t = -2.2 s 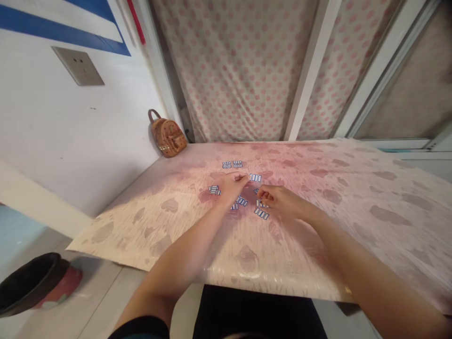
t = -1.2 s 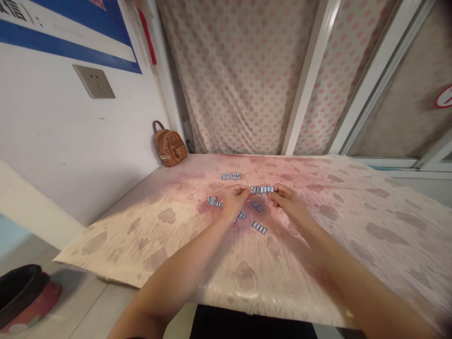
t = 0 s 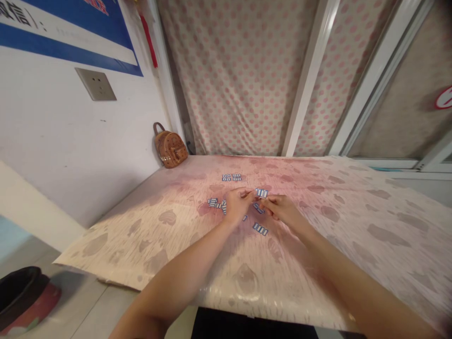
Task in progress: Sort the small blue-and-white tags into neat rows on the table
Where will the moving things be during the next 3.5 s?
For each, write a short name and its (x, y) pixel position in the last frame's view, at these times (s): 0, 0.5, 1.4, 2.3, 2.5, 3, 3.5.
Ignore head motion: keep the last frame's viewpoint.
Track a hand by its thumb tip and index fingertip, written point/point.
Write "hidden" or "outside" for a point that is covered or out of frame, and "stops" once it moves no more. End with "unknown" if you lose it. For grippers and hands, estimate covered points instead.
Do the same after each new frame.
stack of blue-and-white tags: (261, 193) (254, 187) (255, 190) (262, 192) stops
blue-and-white tag: (261, 229) (258, 228) (268, 190) hidden hidden hidden hidden
left hand: (256, 191)/(258, 193) (249, 185)/(250, 188) (251, 188)/(252, 190) (260, 191)/(259, 193) stops
right hand: (260, 201)/(263, 211) (262, 231)/(261, 225) (269, 191)/(270, 194) (264, 195)/(269, 201) (264, 196)/(269, 201) (265, 198)/(259, 186) (263, 198)/(256, 190)

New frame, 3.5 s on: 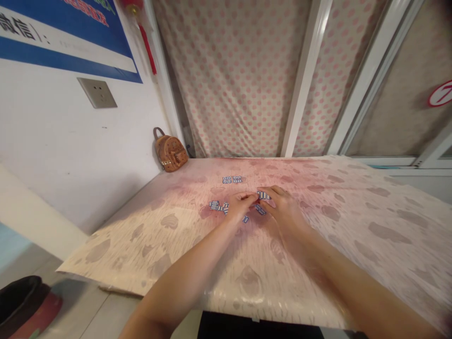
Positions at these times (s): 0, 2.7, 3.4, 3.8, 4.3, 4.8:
stack of blue-and-white tags: (263, 196) (228, 185) stops
blue-and-white tag: hidden (214, 205) (214, 200) (231, 196) (263, 187) (276, 187)
left hand: (261, 194)/(259, 197) (214, 200)/(210, 198) (217, 199)/(213, 200) (234, 194)/(224, 199) (261, 199)/(251, 206) (224, 199)/(224, 199)
right hand: (263, 200)/(257, 192) (270, 198)/(263, 197) (270, 200)/(265, 201) unknown

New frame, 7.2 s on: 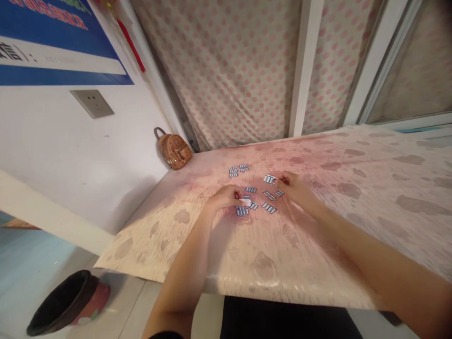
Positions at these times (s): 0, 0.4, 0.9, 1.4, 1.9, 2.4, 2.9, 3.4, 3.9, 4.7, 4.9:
blue-and-white tag: (269, 208) (269, 208) (269, 208) (269, 208) (269, 208) (269, 208) (269, 208) (269, 208) (269, 208) (266, 206) (263, 192)
stack of blue-and-white tags: (270, 180) (270, 180) (270, 178) (267, 183) (263, 187) (261, 188) (263, 188) (263, 188) (246, 176) (239, 176) (252, 184)
blue-and-white tag: (245, 202) (248, 202) (250, 198) (253, 186) hidden hidden hidden hidden hidden hidden hidden
left hand: (246, 205)/(242, 202) (246, 196)/(243, 189) (253, 199)/(248, 197) (255, 188)/(251, 189) (262, 187)/(257, 190) (264, 189)/(259, 191) (265, 189)/(260, 191) (262, 184)/(259, 189) (243, 176)/(243, 178) (235, 176)/(236, 177) (248, 182)/(248, 184)
right hand: (276, 182)/(277, 185) (276, 182)/(277, 185) (275, 181)/(277, 183) (269, 184)/(273, 184) (269, 186)/(271, 188) (266, 188)/(269, 190) (266, 186)/(269, 190) (266, 185)/(269, 189) (274, 186)/(271, 186) (268, 203)/(266, 202) (267, 192)/(265, 195)

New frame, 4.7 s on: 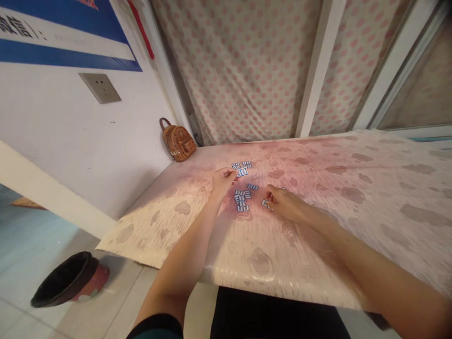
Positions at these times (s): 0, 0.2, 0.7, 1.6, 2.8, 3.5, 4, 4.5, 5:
blue-and-white tag: (281, 193) (281, 193) (281, 193) (281, 193) (281, 193) (281, 193) (281, 193) (282, 190) (272, 179)
blue-and-white tag: (267, 203) (266, 190) hidden hidden hidden hidden hidden hidden hidden
stack of blue-and-white tags: (242, 172) (254, 181) (263, 186) (265, 188) (266, 181) (266, 181) (261, 176) (255, 174) (263, 178)
left hand: (238, 172)/(239, 173) (251, 179)/(251, 180) (263, 184)/(263, 188) (268, 187)/(266, 189) (262, 179)/(261, 182) (264, 179)/(264, 182) (256, 175)/(256, 179) (250, 173)/(252, 176) (257, 177)/(260, 180)
right hand: (269, 201)/(267, 200) (269, 190)/(267, 193) (270, 186)/(275, 192) (271, 187)/(276, 192) (271, 182)/(268, 187) (269, 182)/(270, 189) (286, 177)/(282, 179) (286, 190)/(287, 191) (268, 182)/(271, 183)

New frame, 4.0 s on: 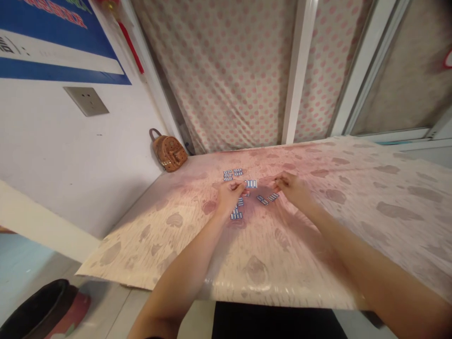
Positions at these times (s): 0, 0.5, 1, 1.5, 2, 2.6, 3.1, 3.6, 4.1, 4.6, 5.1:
blue-and-white tag: (273, 197) (273, 196) (262, 186) hidden hidden hidden hidden hidden hidden hidden hidden
stack of blue-and-white tags: (251, 184) (246, 181) (254, 185) (259, 186) (259, 185) (232, 176) (234, 178) (235, 179) (253, 187) (256, 190) (257, 189)
blue-and-white tag: (236, 217) (236, 217) (236, 217) (236, 217) (236, 217) (236, 217) (237, 217) (236, 215) (256, 187) hidden hidden
left hand: (247, 183)/(248, 186) (242, 181)/(243, 183) (248, 184)/(251, 187) (256, 185)/(256, 189) (256, 185)/(257, 189) (230, 174)/(232, 177) (233, 176)/(235, 178) (234, 178)/(236, 179) (249, 185)/(250, 188) (253, 188)/(254, 192) (254, 187)/(255, 190)
right hand: (275, 183)/(272, 185) (277, 196)/(277, 196) (259, 189)/(262, 190) (261, 190)/(266, 193) (262, 188)/(268, 189) (247, 216)/(239, 224) (244, 216)/(246, 215) (245, 214)/(242, 214) (264, 190)/(264, 193) (265, 192)/(267, 195) (263, 190)/(265, 190)

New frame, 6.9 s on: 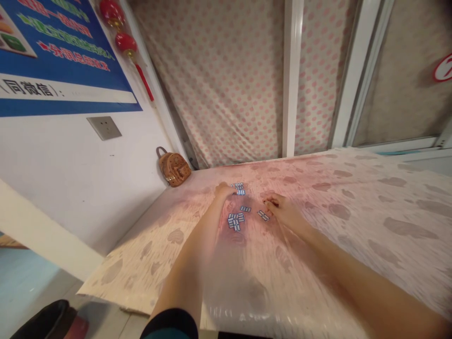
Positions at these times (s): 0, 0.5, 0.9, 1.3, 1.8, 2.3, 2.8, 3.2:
blue-and-white tag: hidden hidden hidden (234, 223) (232, 220) (230, 209) (250, 209) (259, 201)
right hand: (266, 202)/(264, 204) (267, 202)/(264, 203) (269, 199)/(265, 199) (270, 199)/(265, 199) (268, 200)/(265, 201) (267, 201)/(263, 200) (255, 211)/(258, 214) (262, 204)/(266, 208)

